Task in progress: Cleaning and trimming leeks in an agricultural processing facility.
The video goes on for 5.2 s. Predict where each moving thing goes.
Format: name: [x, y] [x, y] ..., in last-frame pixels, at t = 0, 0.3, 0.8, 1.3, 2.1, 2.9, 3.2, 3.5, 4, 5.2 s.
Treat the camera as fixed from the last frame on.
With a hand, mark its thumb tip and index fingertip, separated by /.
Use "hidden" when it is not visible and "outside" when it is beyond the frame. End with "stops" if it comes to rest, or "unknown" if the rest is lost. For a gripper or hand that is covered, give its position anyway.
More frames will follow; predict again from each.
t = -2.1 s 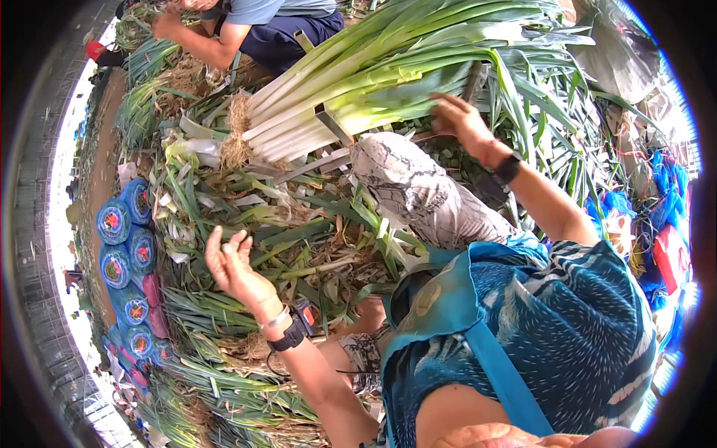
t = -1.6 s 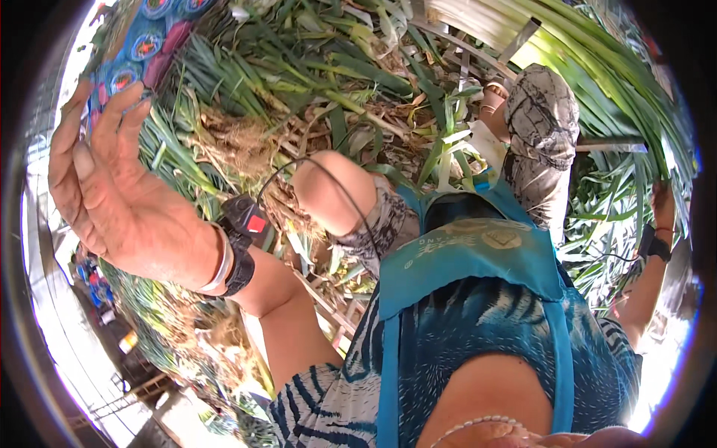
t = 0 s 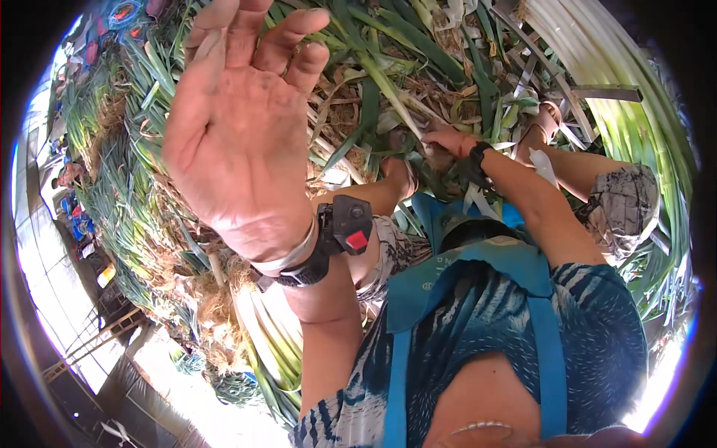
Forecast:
thin leek: [379, 78] [407, 75] [499, 118] [589, 130] [459, 68] [355, 91] [307, 99] [335, 49] [353, 47] [254, 180]
left hand: [206, 48]/outside [290, 31]/[296, 27] [410, 47]/[430, 53] [458, 247]/[459, 241] outside [247, 23]/[285, 29] [227, 62]/[248, 70] [233, 44]/[256, 49] [283, 21]/[283, 14] [503, 93]/[505, 81]
right hand: [425, 136]/[423, 133] [464, 122]/[451, 117] [566, 227]/[547, 199] [589, 193]/[568, 176] [531, 182]/[484, 152] [521, 195]/[509, 207] [545, 281]/[534, 289] [548, 184]/[551, 167] [487, 152]/[481, 124] [397, 97]/[393, 90]

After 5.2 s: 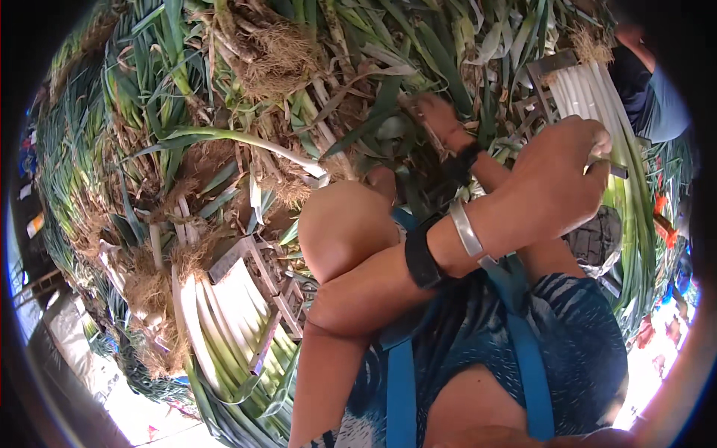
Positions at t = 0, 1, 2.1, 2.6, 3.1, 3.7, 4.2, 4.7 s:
thick leek: [403, 99] [424, 83] [565, 246] [650, 245] [482, 139] [587, 164] [547, 183] [514, 203]
left hand: [610, 170]/[607, 160] [591, 169]/[590, 169] [548, 209]/[528, 223] [665, 178]/[661, 178] [453, 136]/[447, 124] [510, 248]/[506, 231] [551, 155]/[527, 140] [501, 168]/[495, 168]
right hand: [426, 107]/[422, 98] [458, 145]/[452, 137] [570, 362]/[571, 346] [591, 325]/[604, 313] [513, 238]/[504, 226] [584, 237]/[576, 238] [547, 288]/[560, 267] [538, 280]/[553, 264]

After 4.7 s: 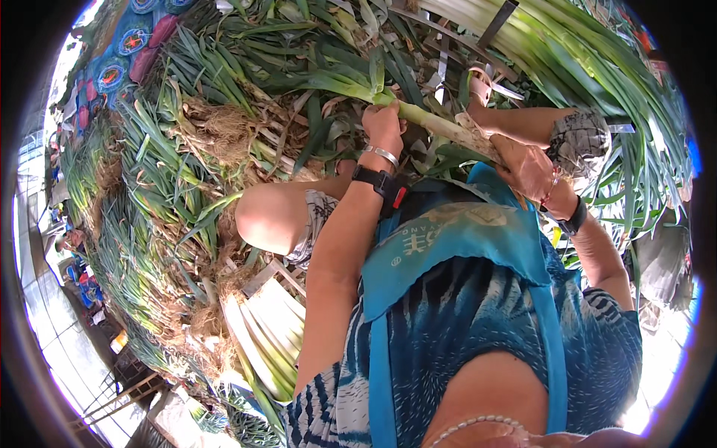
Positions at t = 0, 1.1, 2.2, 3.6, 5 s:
thick leek: [417, 115] [414, 115] [305, 46] [300, 89] [283, 96]
left hand: [396, 100]/[394, 104] [386, 81]/[376, 73] [271, 11]/[284, 18] [232, 46]/[257, 46] [208, 85]/[222, 76]
right hand: [501, 161]/[495, 133] [477, 158]/[474, 131] [421, 105]/[408, 58] [436, 112]/[427, 124] [537, 175]/[530, 179]

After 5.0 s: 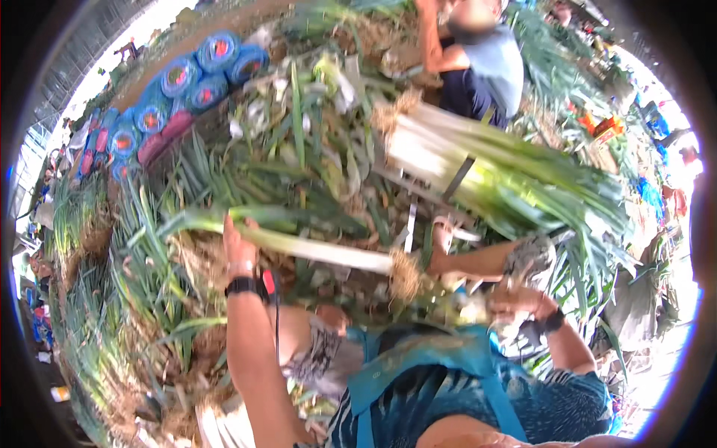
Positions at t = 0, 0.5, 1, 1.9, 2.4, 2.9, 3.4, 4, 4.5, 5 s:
thick leek: [286, 243] [299, 229] [310, 214] [317, 224] [321, 234] [309, 245] [329, 248] [342, 198] [407, 150] [374, 156]
left hand: [226, 214]/[238, 210] [245, 179]/[271, 181] [280, 170]/[292, 174] [271, 175]/[287, 176] [268, 171]/[293, 165] [235, 188]/[269, 187] [262, 180]/[289, 187] [253, 180]/[282, 177] [348, 177]/[362, 184] [376, 187]/[384, 172]
right hand: [489, 304]/[485, 309] [438, 272]/[453, 265] [349, 260]/[352, 247] [364, 247]/[363, 244] [380, 264]/[377, 273] [389, 240]/[385, 246] [436, 288]/[420, 289] [429, 276]/[422, 255] [416, 137]/[407, 130] [384, 62]/[370, 77]

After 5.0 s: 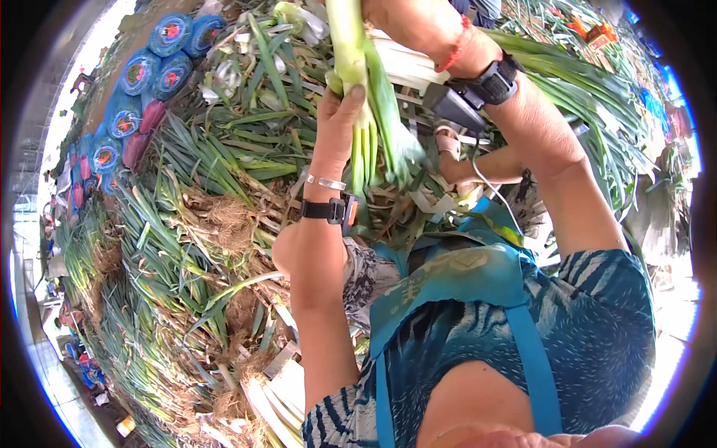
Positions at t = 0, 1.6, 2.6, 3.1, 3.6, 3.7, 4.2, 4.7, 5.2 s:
thick leek: [350, 50] [447, 58] [336, 41] [195, 144] [174, 181] [173, 183] [133, 349] outside hidden
left hand: [362, 87]/[367, 73] [374, 117]/[369, 93] [341, 103]/[319, 92] [220, 131]/[212, 127] [188, 163]/[183, 164] [186, 164]/[187, 166] [98, 422]/[95, 407] outside outside

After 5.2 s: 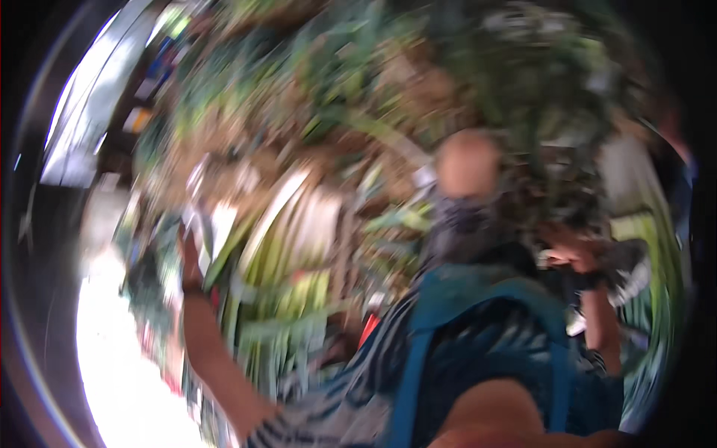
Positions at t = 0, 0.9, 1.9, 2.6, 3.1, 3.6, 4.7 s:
leek with withered outer leaves: hidden hidden [532, 77] [522, 67] [523, 80] hidden [612, 245]
left hand: [191, 228]/[186, 217] [530, 33]/[526, 10] [489, 59]/[498, 54] [515, 82]/[522, 80] [548, 106]/[556, 109] [585, 181]/[585, 186] [584, 257]/[590, 255]
right hand: [541, 249]/[535, 235] [538, 249]/[535, 242] [520, 177]/[522, 174] [505, 139]/[519, 146] [512, 162]/[516, 159] [556, 188]/[551, 178] [600, 278]/[596, 267]

